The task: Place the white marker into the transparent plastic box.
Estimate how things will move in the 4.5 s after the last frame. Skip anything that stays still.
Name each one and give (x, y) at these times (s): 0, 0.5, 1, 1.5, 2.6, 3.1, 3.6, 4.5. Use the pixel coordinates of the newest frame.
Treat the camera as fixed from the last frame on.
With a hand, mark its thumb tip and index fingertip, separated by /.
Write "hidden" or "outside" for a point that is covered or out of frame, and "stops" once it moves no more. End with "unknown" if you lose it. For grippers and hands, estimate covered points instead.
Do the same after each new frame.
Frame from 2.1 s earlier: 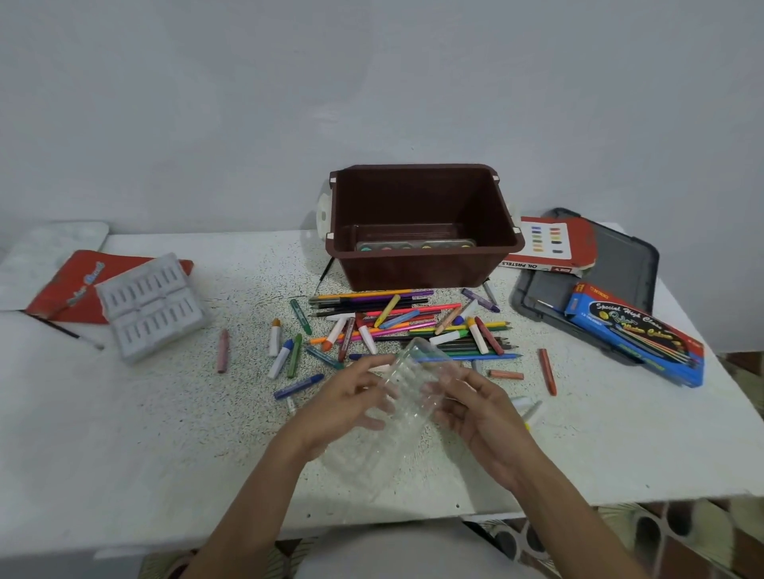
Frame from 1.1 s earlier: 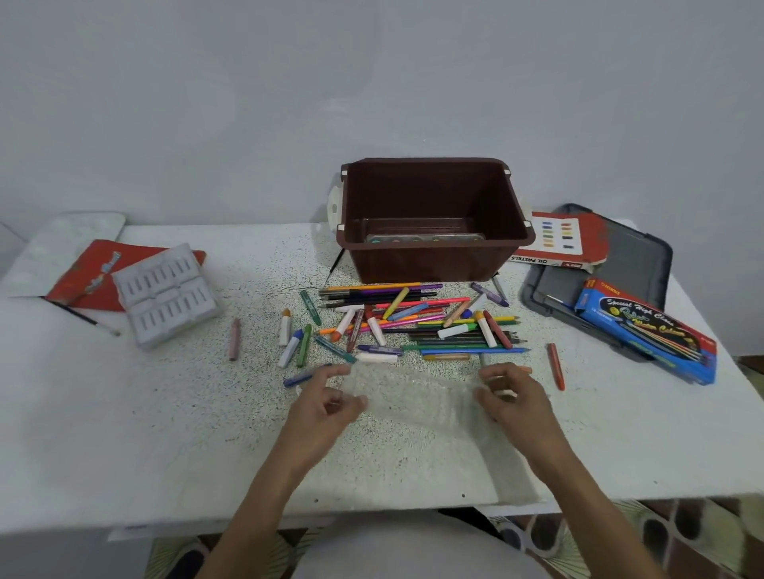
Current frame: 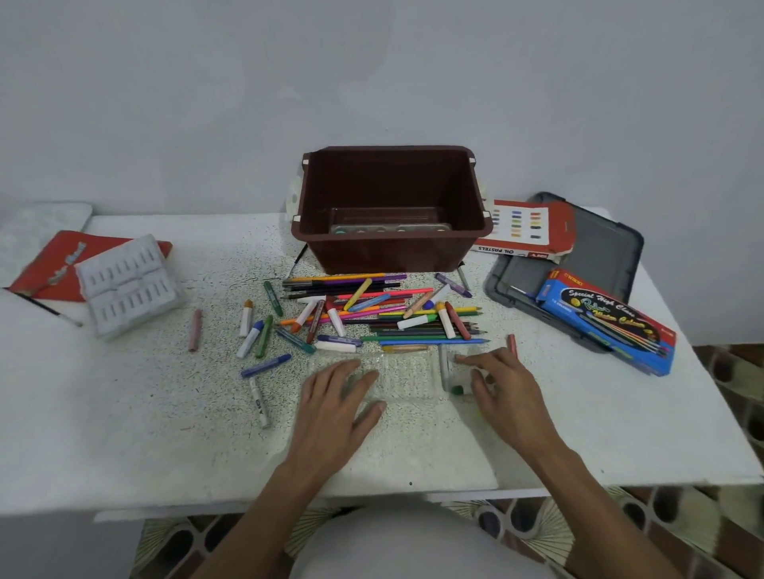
yellow pastel in white wrapper: hidden (489, 404) (465, 370) (434, 371) hidden (426, 379) stops
dark green pastel in white wrapper: (463, 388) (463, 388) (463, 388) (463, 388) (463, 388) (463, 388) (483, 375) (419, 378)
right hand: (477, 372)/(461, 357) (498, 423)/(486, 402) (460, 374)/(457, 359) (429, 360)/(438, 355) (420, 373)/(422, 358) (483, 374)/(464, 363) (476, 376)/(470, 366) (412, 368)/(412, 345)

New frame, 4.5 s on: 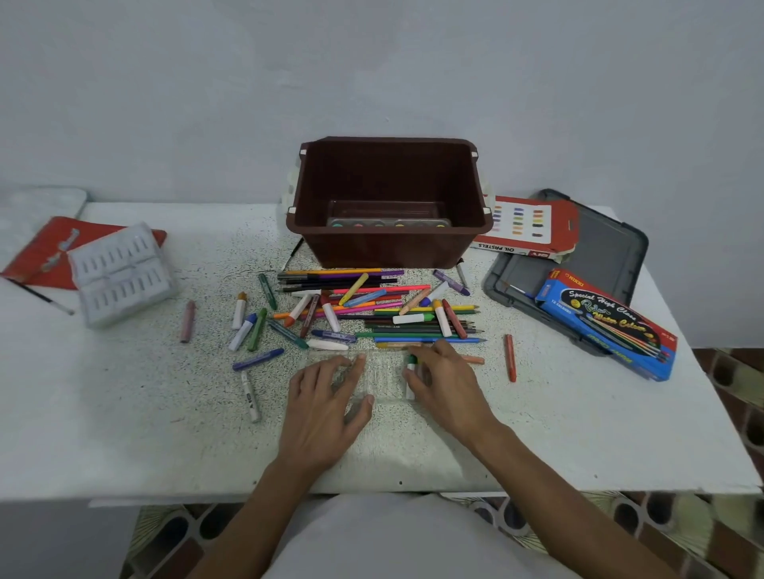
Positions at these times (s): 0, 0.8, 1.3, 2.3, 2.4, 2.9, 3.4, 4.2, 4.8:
yellow-orange pastel in white wrapper: (442, 319) (442, 319) (429, 333) (399, 366) (398, 372) (396, 378) stops
light green pastel in white wrapper: (413, 319) (413, 319) (413, 319) (413, 319) (413, 319) (413, 319) (413, 319) (404, 330) (395, 368)
right hand: (405, 365)/(406, 343) (434, 340)/(432, 330) (437, 311)/(439, 311) (395, 365)/(394, 349) (395, 368)/(395, 348) (397, 375)/(400, 372) (411, 341)/(407, 333) (412, 330)/(410, 322) (405, 359)/(393, 351)

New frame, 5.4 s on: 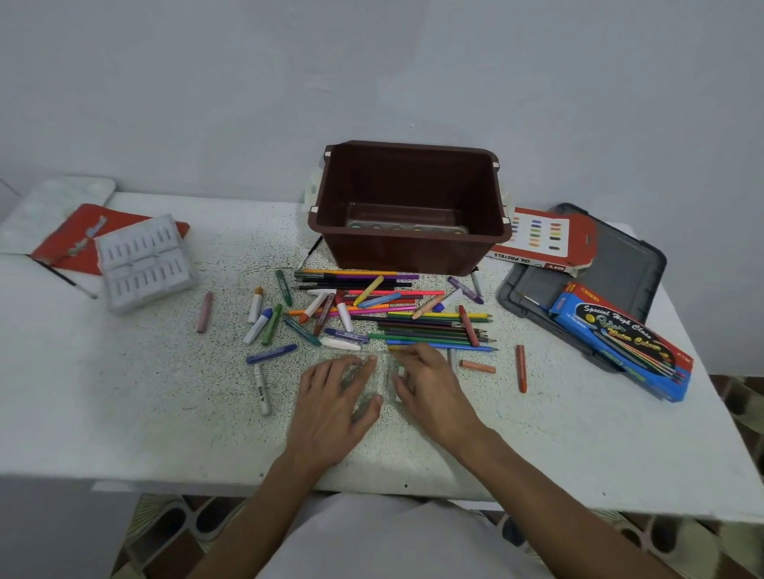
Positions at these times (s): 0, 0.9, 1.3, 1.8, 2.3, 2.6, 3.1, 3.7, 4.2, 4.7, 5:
white pastel in white wrapper: (340, 344) (340, 344) (340, 344) (340, 344) (347, 345) (357, 342) (383, 381) (389, 378) stops
left hand: (376, 395)/(370, 359) (375, 394)/(370, 358) (367, 390)/(366, 366) (329, 348)/(335, 337) (335, 332)/(333, 331) (349, 336)/(347, 335) (395, 360)/(387, 371) (397, 370)/(390, 349) (390, 380)/(393, 353) (393, 384)/(388, 358) (385, 376)/(383, 361)
right hand: (396, 374)/(393, 349) (399, 380)/(404, 365) (402, 405)/(409, 375) stops

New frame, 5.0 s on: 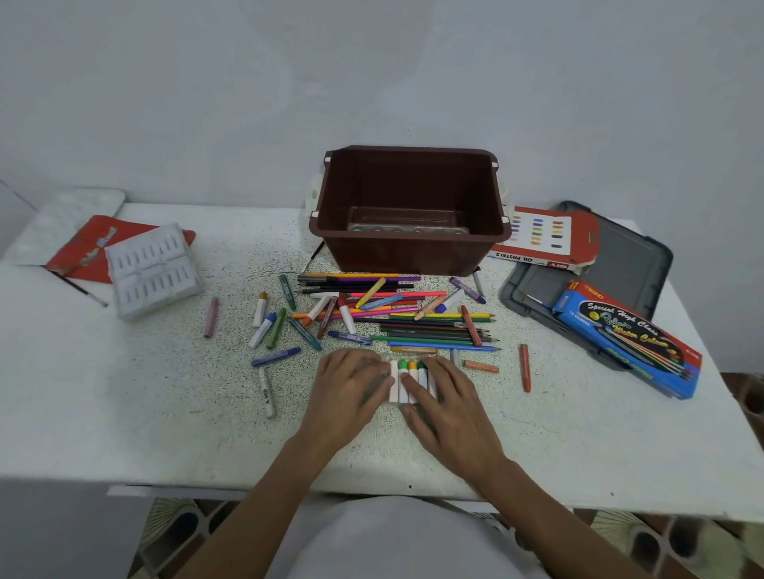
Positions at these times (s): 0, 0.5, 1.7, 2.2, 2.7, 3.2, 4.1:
red pastel in white wrapper: (346, 315) hidden (382, 378) stops
orange pastel in white wrapper: (315, 310) (315, 310) (315, 310) (315, 310) (315, 310) (317, 303) (373, 379)
left hand: (388, 377)/(385, 362) (356, 306)/(347, 297) (384, 376)/(385, 348) (382, 382)/(382, 357) (327, 325)/(322, 314) (314, 307)/(308, 300) (375, 369)/(374, 353)

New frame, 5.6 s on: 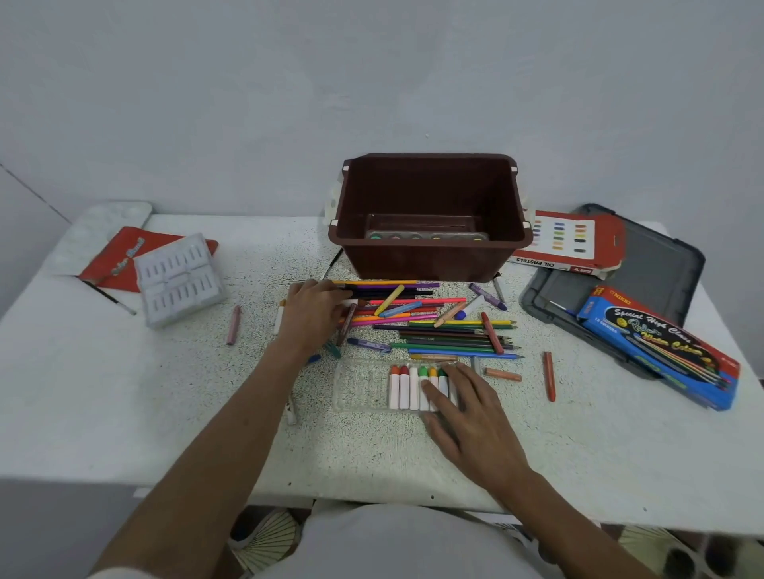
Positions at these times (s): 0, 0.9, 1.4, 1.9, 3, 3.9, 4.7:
brown pastel in white wrapper: hidden (368, 350) (385, 380) (385, 388) stops
blue pastel in white wrapper: (284, 338) (284, 338) (284, 338) (284, 338) (284, 330) (367, 376) (376, 387)
left hand: (340, 305)/(348, 291) (366, 353)/(372, 329) (380, 377)/(391, 345) (385, 389)/(386, 356) (279, 330)/(280, 324) (369, 378)/(367, 353) (372, 384)/(371, 358)

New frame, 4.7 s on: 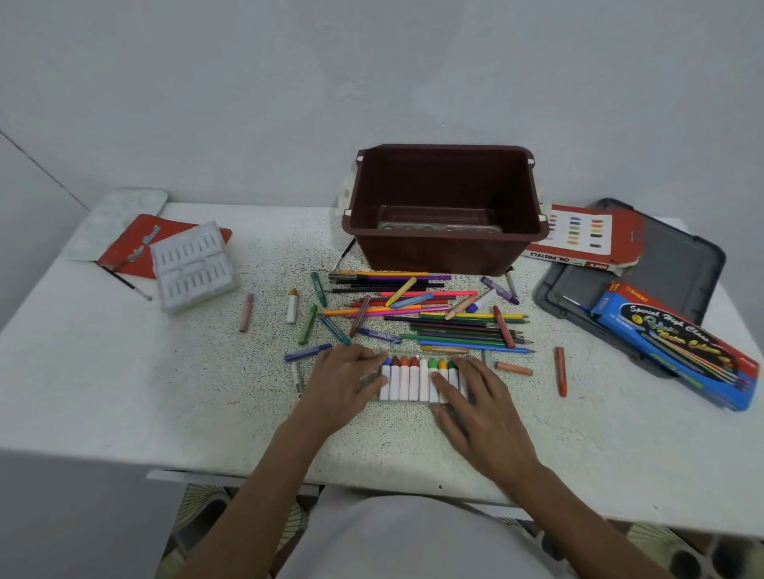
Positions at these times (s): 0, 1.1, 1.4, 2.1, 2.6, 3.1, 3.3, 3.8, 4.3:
ochre pastel in white wrapper: (292, 306) (289, 294) (321, 309) (375, 376) stops
left hand: (382, 374)/(382, 348) (297, 295)/(289, 281) (337, 310)/(337, 293) (374, 370)/(375, 346) (372, 377)/(374, 352) (368, 380)/(371, 361) (369, 381)/(371, 363) (387, 392)/(373, 356) (398, 409)/(371, 351)
right hand: (440, 404)/(441, 376) (439, 405)/(440, 376) (439, 405)/(441, 376) (439, 405)/(440, 376) (440, 405)/(441, 376) (439, 404)/(440, 376) (440, 400)/(440, 371) (486, 305)/(480, 294) (489, 302)/(479, 294)

